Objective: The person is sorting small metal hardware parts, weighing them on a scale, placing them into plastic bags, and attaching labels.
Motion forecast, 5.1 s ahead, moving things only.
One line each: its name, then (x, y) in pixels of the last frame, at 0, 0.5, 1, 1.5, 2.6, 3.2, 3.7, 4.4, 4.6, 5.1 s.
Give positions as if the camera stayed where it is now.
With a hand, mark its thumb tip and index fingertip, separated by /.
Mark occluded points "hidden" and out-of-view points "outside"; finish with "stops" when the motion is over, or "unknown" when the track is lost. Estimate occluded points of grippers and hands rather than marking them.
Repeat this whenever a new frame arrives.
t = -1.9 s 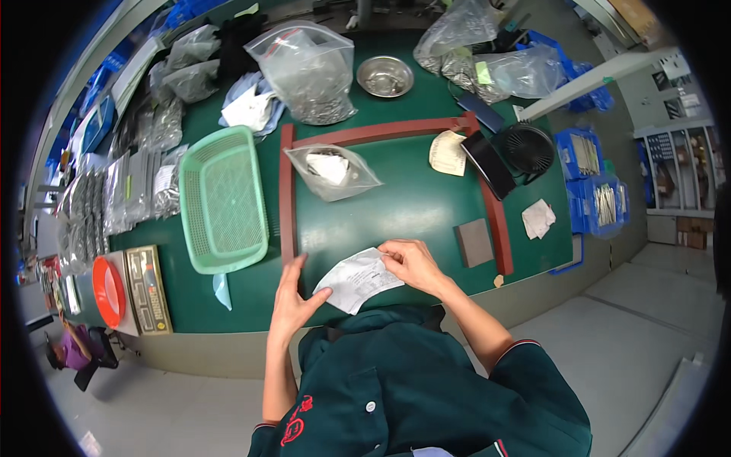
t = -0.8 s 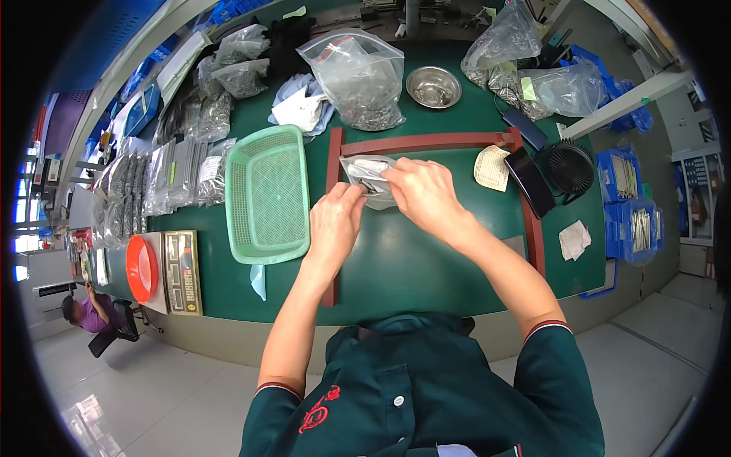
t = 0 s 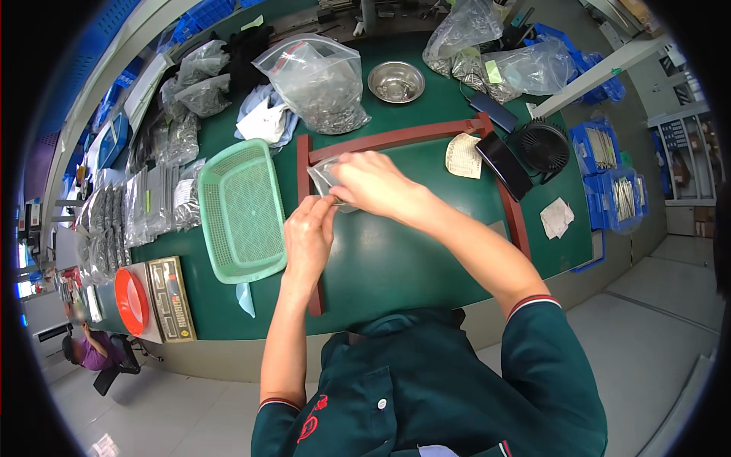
cream printed card: (464, 157) (466, 151) (365, 177) (333, 178) hidden hidden hidden (377, 219) stops
small clear zip bag of metal parts: (333, 183) (358, 184) (352, 190) (341, 183) (333, 181) (383, 210) (381, 220) stops
small light blue scoop: (246, 299) (246, 299) (246, 299) (246, 299) (246, 299) (246, 299) (246, 299) (242, 293) (247, 283) (284, 298)
left hand: (328, 209)/(326, 201) (343, 212)/(339, 202) (336, 211)/(336, 202) (334, 208)/(335, 201) (276, 173)/(282, 173) (324, 199)/(330, 196) (364, 213)/(366, 207) (248, 303)/(233, 297) (250, 299)/(239, 292) (289, 318)/(282, 310)
right hand: (338, 183)/(342, 177) (450, 172)/(457, 172) (409, 189)/(405, 186) (355, 190)/(358, 184) (373, 191)/(377, 193) (416, 205)/(425, 183) (382, 266)/(374, 230) (497, 258)/(495, 251) (469, 273)/(465, 268) (372, 326)/(362, 290)

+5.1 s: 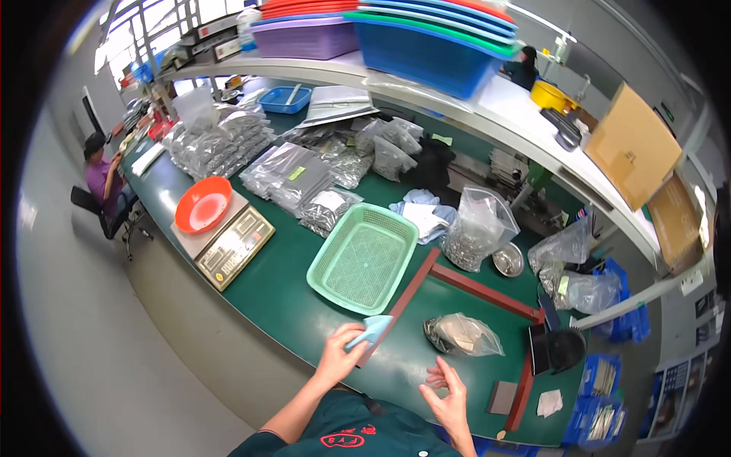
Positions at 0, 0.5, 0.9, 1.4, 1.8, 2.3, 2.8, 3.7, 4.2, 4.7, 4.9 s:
cream printed card: (458, 332) (458, 332) (458, 332) (458, 332) (457, 333) (456, 333) (455, 333) (413, 340) (399, 342) (392, 345) (392, 348)
small light blue scoop: (371, 330) (385, 358) (357, 352) (338, 325) (354, 333) (355, 335) (350, 332) (345, 320) stops
left hand: (363, 345)/(363, 336) (383, 368)/(385, 359) (353, 360)/(353, 355) (332, 335)/(329, 330) (344, 341)/(342, 333) (342, 347)/(340, 340) (339, 343)/(336, 334) (393, 356)/(402, 355) (378, 356)/(382, 348) (377, 353)/(379, 346) (374, 350)/(376, 348)
right hand: (420, 389)/(437, 361) (386, 371)/(390, 345) (440, 377)/(446, 365) (479, 341)/(476, 338) (458, 332)/(456, 333) (452, 339)/(452, 337) (460, 345)/(465, 344) (432, 370)/(432, 351) (415, 361)/(429, 338) (398, 366)/(394, 364) (399, 364)/(395, 364)

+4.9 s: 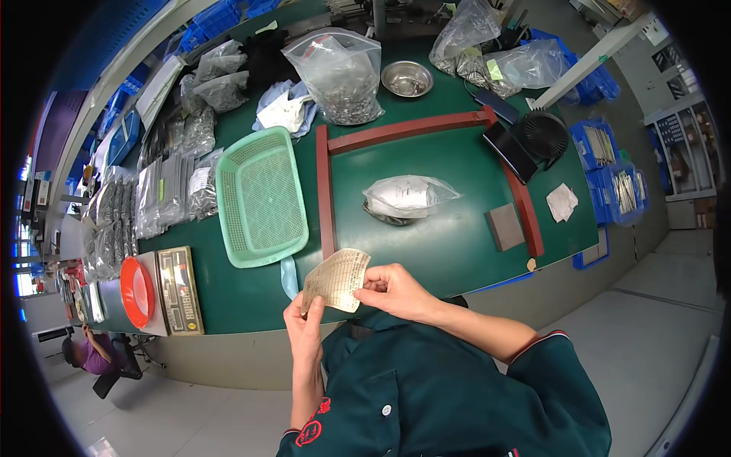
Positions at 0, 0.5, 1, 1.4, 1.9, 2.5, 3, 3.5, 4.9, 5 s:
cream printed card: (336, 280) (323, 283) (319, 277) (325, 272) (325, 278) (328, 276) (330, 275) (325, 273) (349, 284) (347, 284)
left hand: (317, 298)/(321, 291) (298, 292)/(316, 279) (285, 295)/(294, 270) (287, 298)/(298, 273) (281, 293)/(299, 273) (281, 290)/(302, 276) (283, 290)/(305, 277) (283, 290)/(305, 276) (337, 93)/(330, 66) (338, 100)/(330, 73)
right hand: (351, 294)/(349, 296) (352, 303)/(351, 300) (349, 298)/(348, 297) (351, 294)/(346, 294) (350, 300)/(345, 299) (348, 300)/(342, 299) (350, 302)/(344, 299) (348, 300)/(341, 297) (378, 279)/(378, 279) (376, 278)/(374, 277)

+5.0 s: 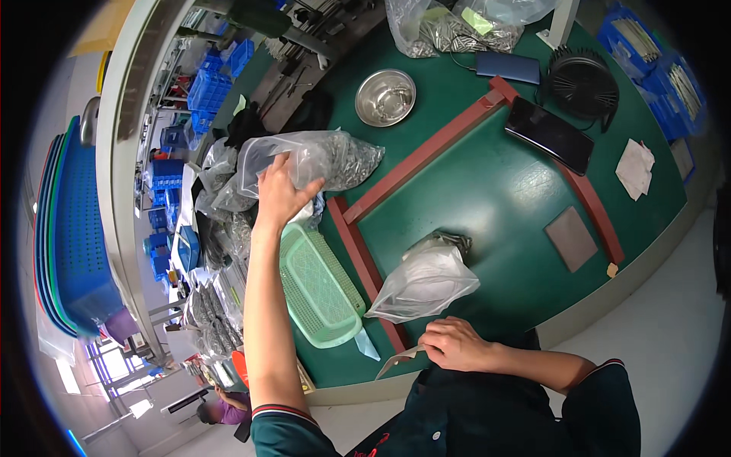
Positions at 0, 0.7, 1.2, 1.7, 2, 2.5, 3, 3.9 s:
cream printed card: (397, 362) (395, 348) (393, 348) (427, 351) (503, 345) (538, 337) (533, 339) (508, 317)
large clear zip bag of metal parts: (312, 161) (313, 160) (318, 155) (297, 160) (300, 155) (305, 158) stops
left hand: (315, 183)/(291, 155) (320, 180)/(289, 150) (324, 174)/(292, 147) (285, 164)/(270, 141) (276, 160)/(247, 131) (265, 181)/(236, 153) (264, 250)/(237, 231) (293, 280)/(270, 267)
right hand: (427, 347)/(425, 346) (425, 336)/(426, 336) (420, 338)/(421, 337) (459, 345)/(464, 346) (527, 346)/(528, 348) (558, 340)/(560, 340) (554, 336)/(555, 338) (525, 329)/(522, 327)

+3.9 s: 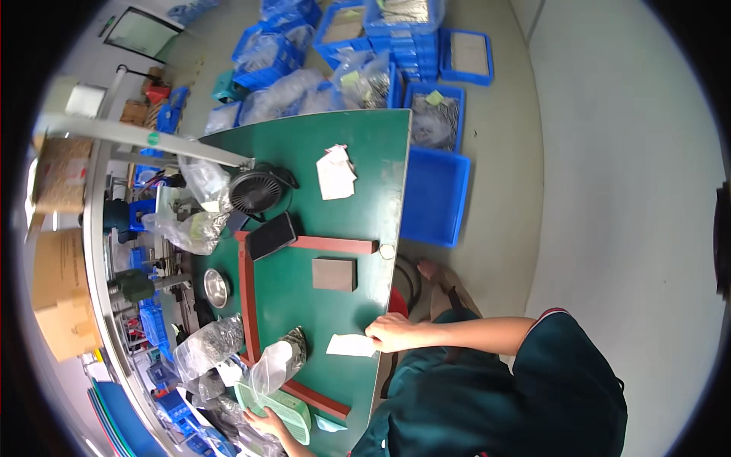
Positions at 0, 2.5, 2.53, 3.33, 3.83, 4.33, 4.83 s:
left hand: (259, 408)/(241, 408) (402, 376)/(398, 370) (411, 373)/(407, 366) (362, 93)/(354, 96) (373, 106)/(363, 105) stops
right hand: (373, 341)/(375, 341) (466, 276)/(464, 271) (465, 268)/(463, 264) (514, 181)/(510, 182) (384, 117)/(380, 111) (386, 116)/(376, 108) (338, 109)/(350, 89)

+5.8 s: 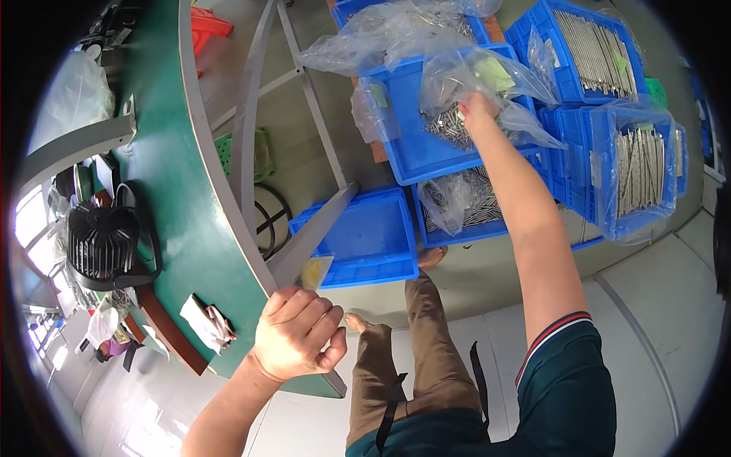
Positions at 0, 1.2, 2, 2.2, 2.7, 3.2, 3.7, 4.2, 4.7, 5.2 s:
large clear zip bag of metal parts: (63, 229) (63, 229) (63, 229) (63, 229) (63, 229) (65, 233) (64, 247) (53, 258) (46, 334) outside
clear bag of metal pins with green label: (456, 103) (478, 110) stops
left hand: (329, 329)/(332, 317) (363, 353)/(358, 328) (93, 325)/(92, 313) (96, 325)/(96, 318) (54, 266)/(59, 248) (51, 239)/(52, 229) (48, 263)/(54, 266) (36, 275)/(43, 279) unknown
right hand: (467, 93)/(468, 92) outside (100, 323)/(102, 320) (104, 330)/(106, 323) (55, 254)/(46, 217) (48, 234)/(56, 232) (50, 241)/(66, 246) (37, 248)/(50, 259) unknown

